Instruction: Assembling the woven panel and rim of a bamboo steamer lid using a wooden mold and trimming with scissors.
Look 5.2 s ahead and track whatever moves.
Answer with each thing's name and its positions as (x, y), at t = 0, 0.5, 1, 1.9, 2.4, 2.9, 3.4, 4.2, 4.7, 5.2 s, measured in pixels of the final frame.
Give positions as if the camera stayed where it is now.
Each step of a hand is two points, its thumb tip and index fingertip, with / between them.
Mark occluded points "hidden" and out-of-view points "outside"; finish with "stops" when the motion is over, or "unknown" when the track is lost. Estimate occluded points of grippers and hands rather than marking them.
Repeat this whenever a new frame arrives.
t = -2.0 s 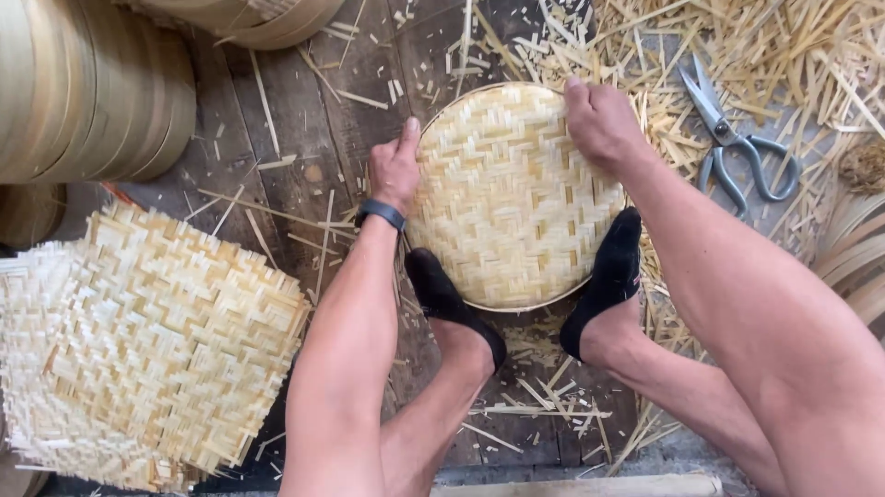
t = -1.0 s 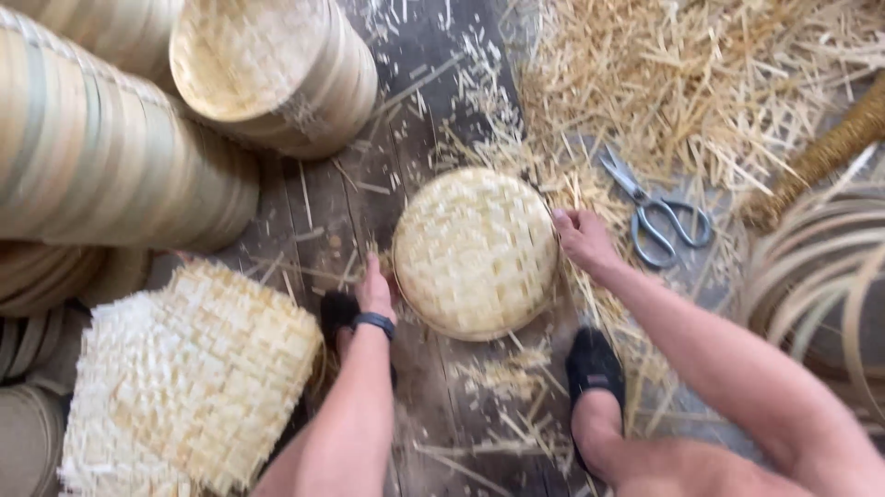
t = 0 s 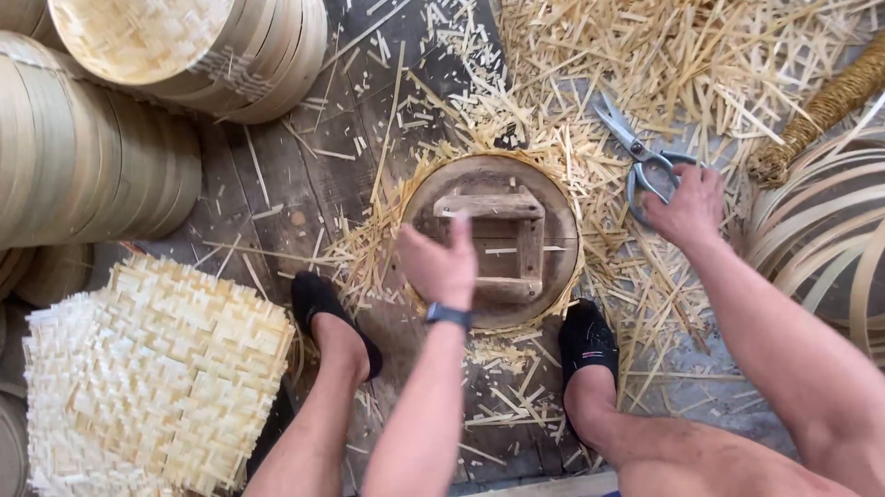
round woven bamboo lid with rim: (491, 242) (483, 242) (477, 243) (478, 246) (477, 251) (474, 256) (472, 257) (464, 261) stops
round wooden mold: (491, 242) (483, 243) (477, 245) (478, 246) (477, 251) (474, 256) (472, 257) (464, 261) stops
large metal scissors: (644, 159) (648, 231) (586, 207) (593, 186) (594, 188) (578, 192) (577, 193) (558, 187) (535, 186) (520, 187)
left hand: (458, 210)/(399, 224) (537, 234)/(481, 198) (530, 241)/(485, 196) (530, 268)/(506, 204) (514, 295)/(527, 234) (529, 253)/(461, 232) (529, 290)/(477, 229) (496, 326)/(484, 250) (478, 336)/(483, 261) (514, 259)/(443, 221)
right hand: (646, 203)/(676, 175) (630, 254)/(664, 239) (603, 230)/(624, 215) (613, 200)/(636, 194) (615, 201)/(638, 188) (590, 211)/(623, 190) (591, 203)/(616, 186) (590, 199)/(606, 197) (575, 194)/(587, 192) (543, 209)/(570, 183)

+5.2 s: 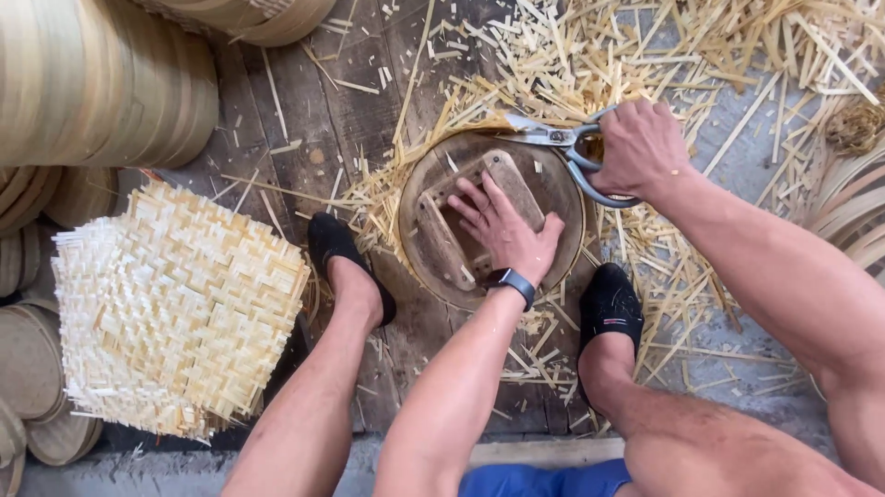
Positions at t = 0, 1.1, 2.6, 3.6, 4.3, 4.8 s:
round woven bamboo lid with rim: (492, 220) (493, 218) (498, 219) (502, 227) (513, 224) (513, 224)
round wooden mold: (492, 220) (493, 217) (498, 219) (502, 227) (517, 224) (517, 224)
large metal scissors: (566, 138) (617, 148) (626, 152) (644, 126) (751, 37) (706, 117)
left hand: (552, 219)/(477, 174) (529, 268)/(516, 204) (530, 294)/(530, 210) (505, 310)/(534, 237) (530, 274)/(533, 235) (547, 117)/(519, 143)
right hand: (590, 164)/(625, 135) (642, 163)/(674, 162) (651, 161)/(678, 148) (657, 159)/(692, 145) (713, 89)/(739, 95) (608, 198)/(612, 196)

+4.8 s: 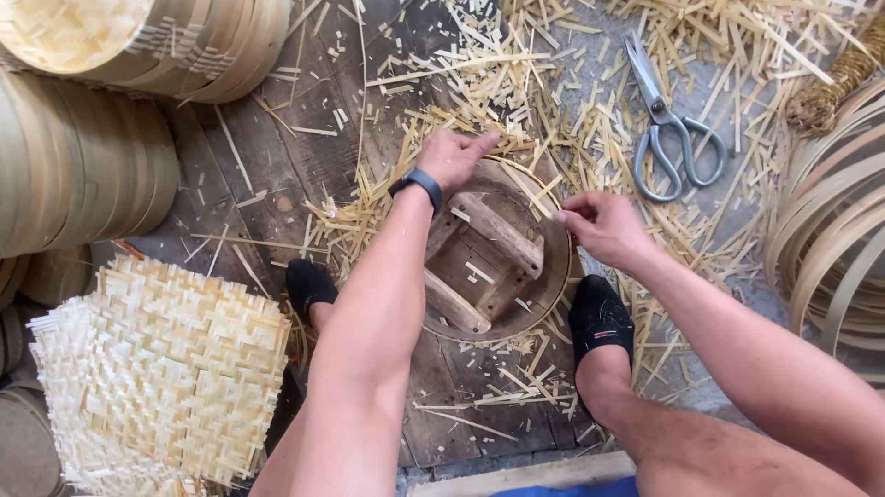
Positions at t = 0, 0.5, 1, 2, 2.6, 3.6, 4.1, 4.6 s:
round woven bamboo lid with rim: (478, 248) (478, 248) (462, 254) (469, 212) (419, 226) (424, 207) (445, 196) (126, 37)
round wooden mold: (481, 251) (481, 251) (460, 255) (468, 215) (427, 230) hidden hidden (460, 214)
left hand: (494, 141)/(472, 168) (470, 142)/(462, 155) (369, 248)/(369, 247) (463, 306)/(458, 310) (404, 302)/(377, 291) (290, 193)/(324, 207) (548, 267)/(534, 227) (171, 106)/(199, 80)
right hand: (563, 216)/(569, 212) (552, 214)/(570, 204) (565, 185)/(585, 170) (555, 241)/(564, 241) (451, 266)/(444, 230) (573, 258)/(537, 280) (547, 313)/(555, 312) (541, 310)/(550, 312)

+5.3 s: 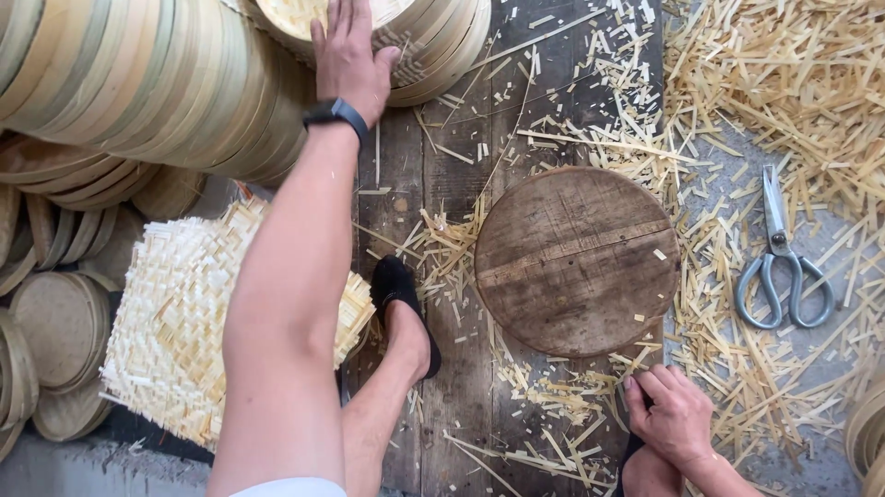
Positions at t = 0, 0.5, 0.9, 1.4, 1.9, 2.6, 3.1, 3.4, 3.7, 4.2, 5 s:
round woven bamboo lid with rim: (332, 11) (350, 32) hidden hidden hidden hidden hidden hidden hidden hidden hidden
square woven bamboo panel: (249, 306) (246, 301) (410, 302) (591, 274) (586, 282) (647, 301) (583, 280) (570, 276) (565, 277) (560, 273) (593, 268)
thin bamboo rim hoop: hidden hidden hidden hidden hidden hidden hidden hidden hidden outside (710, 262)
left hand: (390, 51)/outside (328, 346)/(297, 302) (436, 378)/(447, 328) (496, 280)/(452, 256) (485, 290)/(478, 292) (601, 390)/(598, 387) (494, 297)/(479, 290) (490, 293)/(476, 282) (489, 290)/(467, 272) (486, 289)/(462, 270) (466, 229)/(511, 225)
right hand: (627, 381)/(640, 391) (625, 381)/(636, 391) (685, 351)/(658, 351) (673, 294)/(683, 283) (672, 307)/(701, 289) (588, 345)/(590, 302) (633, 342)/(644, 295) outside outside outside (742, 444)/(677, 389)

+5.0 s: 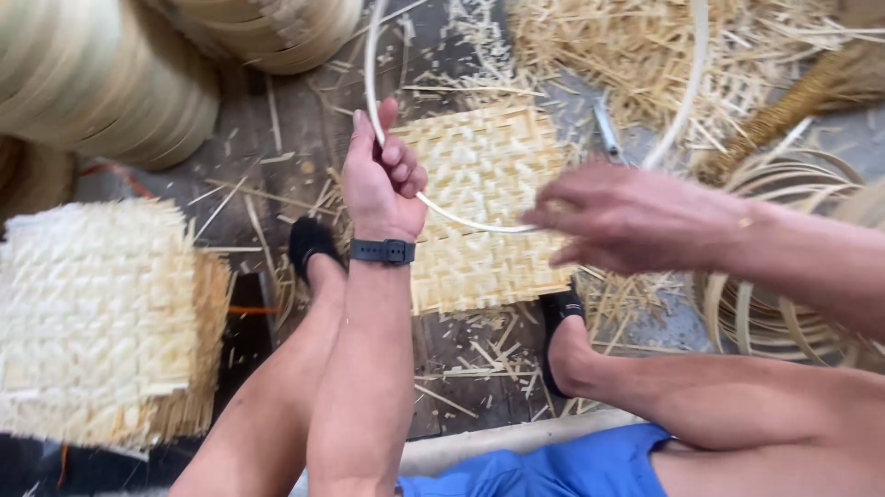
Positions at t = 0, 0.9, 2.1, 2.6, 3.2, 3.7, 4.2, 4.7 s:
square woven bamboo panel: (477, 207) (477, 207) (477, 207) (477, 207) (477, 207) (492, 195) (487, 213) (483, 211)
thin bamboo rim hoop: (536, 83) (473, 166) (482, 193) (482, 195) (492, 193) (492, 190) (487, 208) (484, 207)
left hand: (356, 115)/(394, 110) (345, 169)/(367, 177) (397, 215)/(390, 210) (393, 214)/(388, 212) (465, 112)/(465, 113) (470, 106)/(464, 119) (468, 116)/(464, 131) (413, 147)/(410, 186)
right hand: (589, 218)/(538, 185) (577, 123)/(563, 112) (563, 179)/(568, 169) (562, 179)/(569, 171) (456, 280)/(449, 234) (483, 105)/(486, 97) (530, 111)/(535, 153) (530, 118)/(537, 157)

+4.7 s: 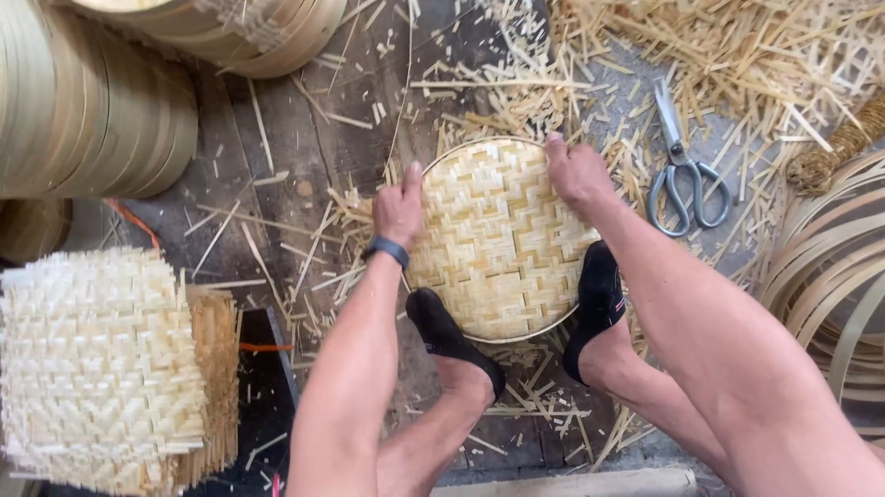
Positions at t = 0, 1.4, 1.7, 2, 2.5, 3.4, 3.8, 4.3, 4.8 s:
round wooden mold: hidden hidden (505, 234) (505, 252) (489, 246) stops
large metal scissors: (679, 159) (679, 159) (679, 159) (679, 159) (654, 219) (588, 200) (586, 195) stops
square woven bamboo panel: (498, 239) (479, 241) (505, 230) (505, 251) (489, 245) stops
thin bamboo rim hoop: (498, 239) (479, 243) (505, 234) (505, 252) (489, 246) stops
left hand: (414, 171)/(414, 213) (353, 243)/(373, 233) (344, 218)/(401, 216) (415, 215)/(383, 216) (551, 242)/(499, 185) (546, 264)/(518, 200) (540, 285)/(542, 219) (518, 305)/(549, 250) (549, 273)/(501, 223)
right hand: (553, 134)/(561, 175) (597, 200)/(570, 211) (640, 177)/(588, 193) (630, 216)/(636, 206) (648, 259)/(660, 249) (600, 222)/(637, 213) (598, 218)/(634, 203) (599, 214)/(629, 202) (608, 207)/(626, 191)

